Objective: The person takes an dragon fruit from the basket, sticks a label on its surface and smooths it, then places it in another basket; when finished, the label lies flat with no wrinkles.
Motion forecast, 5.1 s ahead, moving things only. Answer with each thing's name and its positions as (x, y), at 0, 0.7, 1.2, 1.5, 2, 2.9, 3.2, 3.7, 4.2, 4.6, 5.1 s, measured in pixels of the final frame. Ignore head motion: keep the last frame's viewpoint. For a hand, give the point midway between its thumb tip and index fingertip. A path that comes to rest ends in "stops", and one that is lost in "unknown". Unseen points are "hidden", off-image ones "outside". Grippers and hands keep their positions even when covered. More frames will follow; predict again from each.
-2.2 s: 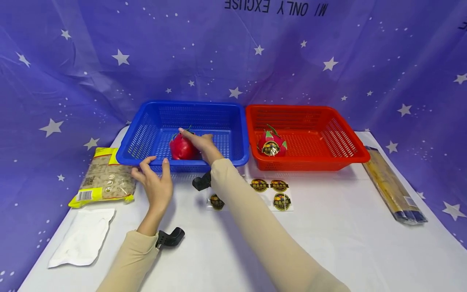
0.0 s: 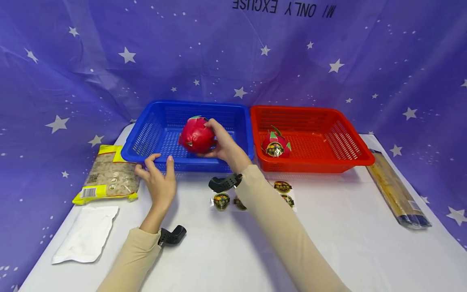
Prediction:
large red dragon fruit: (197, 136) (233, 165) (252, 229) (256, 248) (254, 248) (245, 242) stops
sheet of round labels: (235, 195) (235, 195) (235, 195) (235, 195) (235, 195) (235, 195) (235, 195) (235, 195) (235, 195) (255, 195) (255, 195)
left hand: (162, 156) (163, 157) (163, 157) (162, 158) (163, 158) (162, 157) (162, 158) (210, 180) (215, 189) stops
right hand: (202, 124) (244, 157) (262, 216) (266, 234) (260, 233) (261, 232) (268, 231) (286, 216) (298, 201) (294, 197) (293, 200)

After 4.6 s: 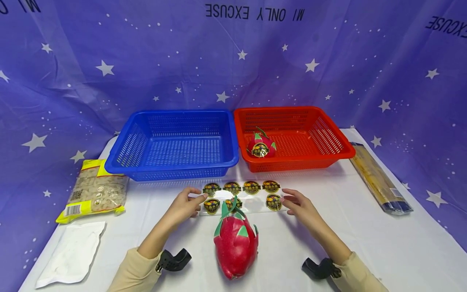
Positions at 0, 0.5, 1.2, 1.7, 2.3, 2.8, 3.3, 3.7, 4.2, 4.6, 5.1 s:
round black and gold label: (274, 202) (274, 202) (274, 203) (275, 204) (275, 204) (274, 203) (274, 201) (275, 200) (276, 206) (273, 212) (271, 218)
left hand: (202, 195) (202, 196) (202, 196) (202, 196) (201, 200) (202, 202) (202, 203) (202, 203) (203, 203) (205, 203) (219, 226)
right hand: (281, 195) (280, 198) (279, 199) (280, 200) (279, 201) (276, 202) (279, 200) (280, 198) (278, 201) (275, 208) (273, 213)

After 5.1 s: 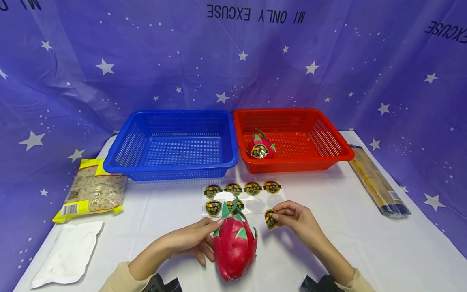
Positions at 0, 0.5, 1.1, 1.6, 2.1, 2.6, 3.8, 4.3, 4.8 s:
large red dragon fruit: (235, 246) (235, 246) (238, 253) (238, 256) (237, 251) (235, 229) (232, 217) stops
round black and gold label: (271, 219) (272, 222) (273, 222) (275, 222) (276, 221) (273, 220) (233, 235) stops
left hand: (218, 227) (223, 233) (223, 231) (225, 233) (227, 227) (223, 210) (219, 201) stops
right hand: (273, 215) (273, 218) (273, 218) (275, 218) (277, 217) (275, 216) (236, 233) stops

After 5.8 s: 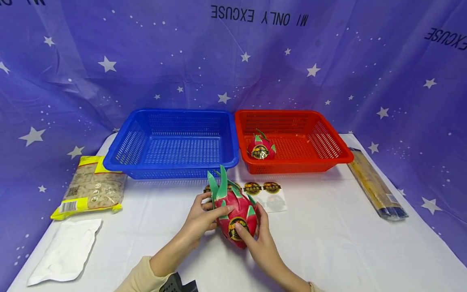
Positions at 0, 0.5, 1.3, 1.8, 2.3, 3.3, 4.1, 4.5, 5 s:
large red dragon fruit: (236, 215) (236, 214) (234, 212) (236, 213) (236, 214) (236, 214) (241, 222) (243, 227) (244, 231)
round black and gold label: (238, 229) (237, 227) (237, 226) (240, 226) (240, 226) (240, 227) (244, 238) (245, 243) (244, 246)
left hand: (219, 200) (218, 198) (217, 197) (218, 199) (219, 199) (219, 200) (224, 202) (227, 205) (230, 206)
right hand: (245, 214) (245, 211) (250, 209) (245, 211) (242, 212) (239, 214) (255, 197) (251, 208) (251, 214)

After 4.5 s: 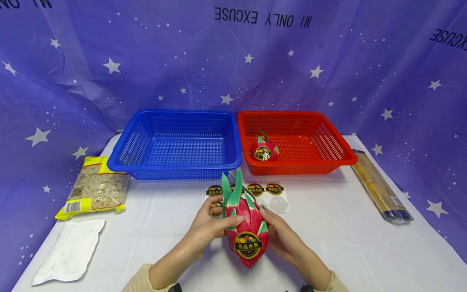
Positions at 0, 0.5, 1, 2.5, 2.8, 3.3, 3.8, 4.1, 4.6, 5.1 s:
large red dragon fruit: (246, 229) (247, 232) (252, 237) (314, 152) (304, 134) (293, 141) (290, 146) stops
round black and gold label: (248, 245) (247, 247) (252, 253) (309, 158) (298, 136) (288, 143) (286, 146) (289, 147) stops
left hand: (230, 207) (233, 207) (236, 207) (258, 152) stops
right hand: (254, 209) (255, 215) (261, 217) (326, 141) (311, 122) (297, 130) (291, 138) (294, 142) (295, 142) unknown

